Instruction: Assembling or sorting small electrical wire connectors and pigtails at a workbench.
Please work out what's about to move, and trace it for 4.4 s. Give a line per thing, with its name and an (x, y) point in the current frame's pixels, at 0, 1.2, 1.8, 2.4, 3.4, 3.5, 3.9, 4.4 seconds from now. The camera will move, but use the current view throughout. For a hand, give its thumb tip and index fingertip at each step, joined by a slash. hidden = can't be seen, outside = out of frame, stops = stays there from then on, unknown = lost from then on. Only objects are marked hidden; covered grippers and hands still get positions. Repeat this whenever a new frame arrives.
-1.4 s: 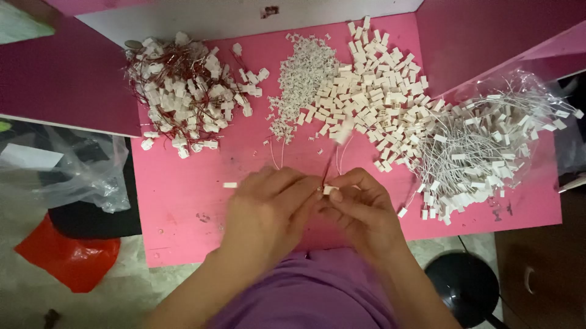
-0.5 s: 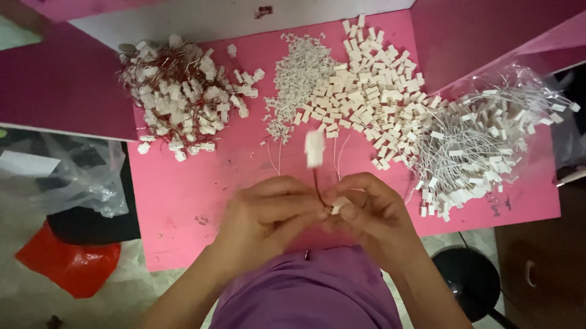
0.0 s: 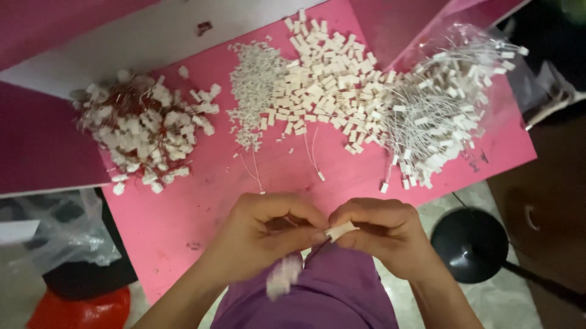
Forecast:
white connector assembly with red, black and white wires: (330, 237) (386, 272) (365, 255) (346, 236) (326, 219) (327, 218) (318, 221) (316, 233)
left hand: (318, 237)/(324, 229) (369, 288)/(394, 266) (342, 265)/(359, 243) (326, 250)/(333, 229) (306, 229)/(312, 208) (308, 232)/(315, 208) (301, 225)/(309, 208) (301, 252)/(315, 220)
right hand: (342, 243)/(334, 225) (372, 252)/(356, 236) (365, 244)/(347, 217) (354, 243)/(351, 224) (331, 229)/(339, 210) (332, 227)/(340, 210) (333, 230)/(329, 196) (336, 227)/(321, 220)

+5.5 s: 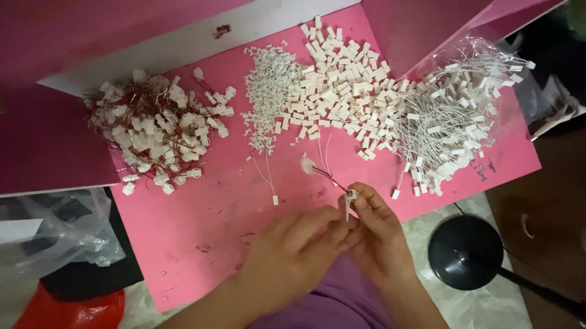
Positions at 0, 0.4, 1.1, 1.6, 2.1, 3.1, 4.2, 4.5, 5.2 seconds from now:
white connector assembly with red, black and white wires: (349, 195) (363, 200) (355, 221) (350, 226) (348, 243) (346, 209) (351, 214) (354, 212) (348, 220)
tiny white plastic clip: hidden (308, 156) (323, 174) (344, 200) (341, 212) hidden hidden hidden hidden
left hand: (334, 245)/(340, 226) (303, 155)/(305, 153) (332, 207)/(339, 197) (336, 219)/(338, 196) (331, 222)/(340, 207) (337, 220)/(339, 201) (344, 230)/(346, 204) (342, 228)/(348, 208) (343, 238)/(342, 215)
right hand: (363, 200)/(350, 189) (379, 197)/(364, 193) (361, 204)/(349, 206) (357, 204)/(340, 207) (349, 221)/(339, 229) (364, 200)/(356, 194) (367, 202)/(350, 194) (367, 214)/(357, 194) (361, 220)/(347, 196)

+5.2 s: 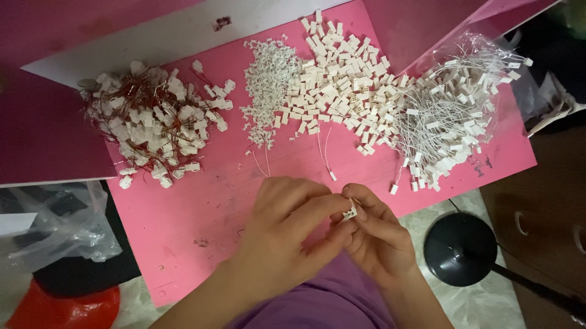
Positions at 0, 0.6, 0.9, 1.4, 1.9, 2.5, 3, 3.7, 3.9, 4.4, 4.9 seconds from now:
white connector assembly with red, black and white wires: (349, 213) (341, 213) (342, 210) (335, 203) (336, 206) (337, 195) (338, 197) (301, 185) (302, 181) (300, 176) (296, 186)
white two-wire pigtail with small plug: (326, 159) (326, 159) (326, 159) (326, 159) (326, 159) (326, 159) (326, 159) (326, 159) (327, 156) (304, 157) (260, 140)
left hand: (346, 229)/(344, 205) (342, 229)/(345, 203) (331, 209)/(338, 193) (326, 209)/(324, 190) (320, 210)/(323, 198) (314, 202)/(315, 200) (325, 208)/(336, 211) (297, 190)/(298, 188) (300, 185)/(301, 187) (317, 191)/(319, 190) (267, 159)/(278, 158)
right hand: (361, 213)/(347, 190) (355, 212)/(339, 188) (352, 210)/(335, 190) (347, 214)/(340, 179) (353, 213)/(349, 190) (362, 203)/(354, 184) (373, 180)/(359, 182) (338, 190)/(336, 187) (329, 181)/(335, 173) (321, 196)/(319, 192) (294, 216)/(290, 212)

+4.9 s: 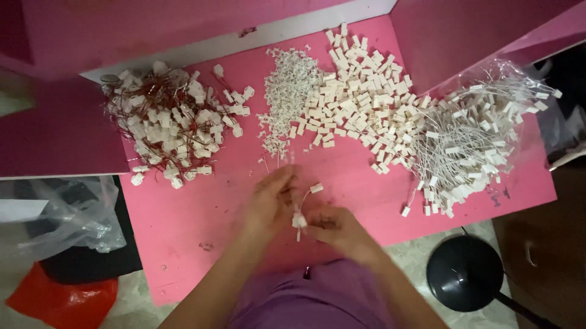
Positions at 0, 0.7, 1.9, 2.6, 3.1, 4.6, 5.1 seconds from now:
white two-wire pigtail with small plug: (292, 171) (280, 171) outside (315, 239) (318, 214) hidden hidden
white rectangular connector housing: hidden (348, 162) (362, 235) (355, 229) hidden hidden (359, 243)
left hand: (285, 172)/(297, 171) (288, 180)/(290, 175) (338, 234)/(349, 241) (302, 212)/(297, 219) (315, 205)/(314, 202) (368, 254)/(380, 225) (352, 251)/(353, 243)
right hand: (308, 232)/(304, 226) (347, 159)/(345, 155) (368, 238)/(361, 232) (362, 226)/(355, 216) (334, 200)/(321, 204) (390, 268)/(389, 248) (377, 247)/(366, 235)

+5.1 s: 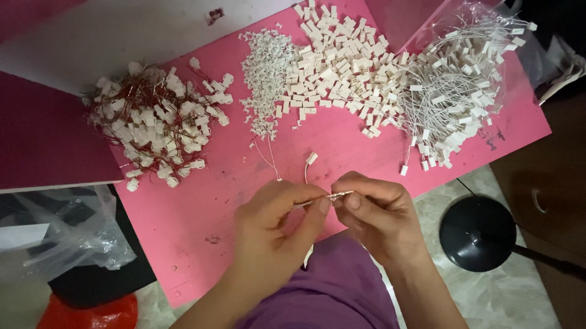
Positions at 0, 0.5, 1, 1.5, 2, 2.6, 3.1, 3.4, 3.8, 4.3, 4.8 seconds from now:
white connector assembly with red, black and white wires: (307, 168) (307, 168) (303, 176) (302, 168) (339, 171) (337, 173) (334, 164) (341, 165) (337, 159) stops
white two-wire pigtail with small plug: (317, 200) (308, 214) (275, 185) (287, 186) (317, 201) (316, 199) (312, 198) (326, 177) (336, 183) (330, 184) (332, 186)
white rectangular connector housing: (335, 198) (352, 197) (360, 189) (368, 181) (376, 172) (366, 168) (374, 166) (365, 168) (362, 166) (359, 170) (355, 170)
left hand: (323, 202)/(322, 193) (320, 212)/(316, 207) (274, 189)/(277, 189) (294, 183)/(300, 176) (317, 186)/(323, 184) (309, 179)/(318, 186) (310, 171)/(320, 177) (325, 178)/(330, 178) (332, 192)/(330, 186) (335, 193)/(327, 190) (338, 187)/(331, 182)
right hand: (353, 199)/(341, 190) (354, 183)/(344, 142) (306, 151)/(315, 145) (332, 152)/(323, 150) (393, 147)/(352, 146) (361, 184)/(365, 149) (384, 160)/(368, 156) (383, 161)/(361, 156) (380, 162)/(359, 155) (370, 167)/(350, 156) (367, 168)/(342, 150)

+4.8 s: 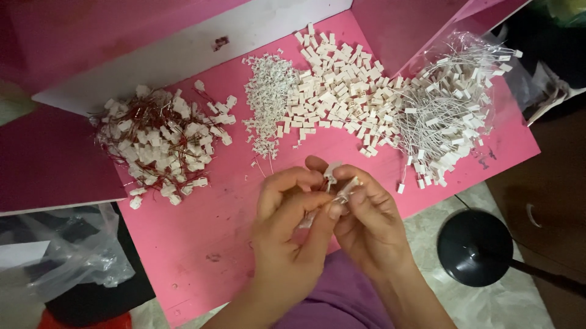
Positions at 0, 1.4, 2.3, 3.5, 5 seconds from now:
white connector assembly with red, black and white wires: (329, 184) (328, 185) (331, 188) (323, 188) (307, 193)
white two-wire pigtail with small plug: (328, 206) (325, 208) (331, 208) (325, 211) (304, 209)
white rectangular connector housing: (349, 190) (343, 190) (349, 192) (340, 190) (321, 200)
left hand: (333, 207)/(327, 202) (309, 204)/(315, 201) (321, 214)/(321, 202) (313, 226)/(306, 218) (296, 210)/(298, 203)
right hand: (359, 189)/(336, 172) (354, 187)/(343, 167) (352, 190)/(341, 182) (350, 188)/(337, 173) (327, 196)/(313, 184)

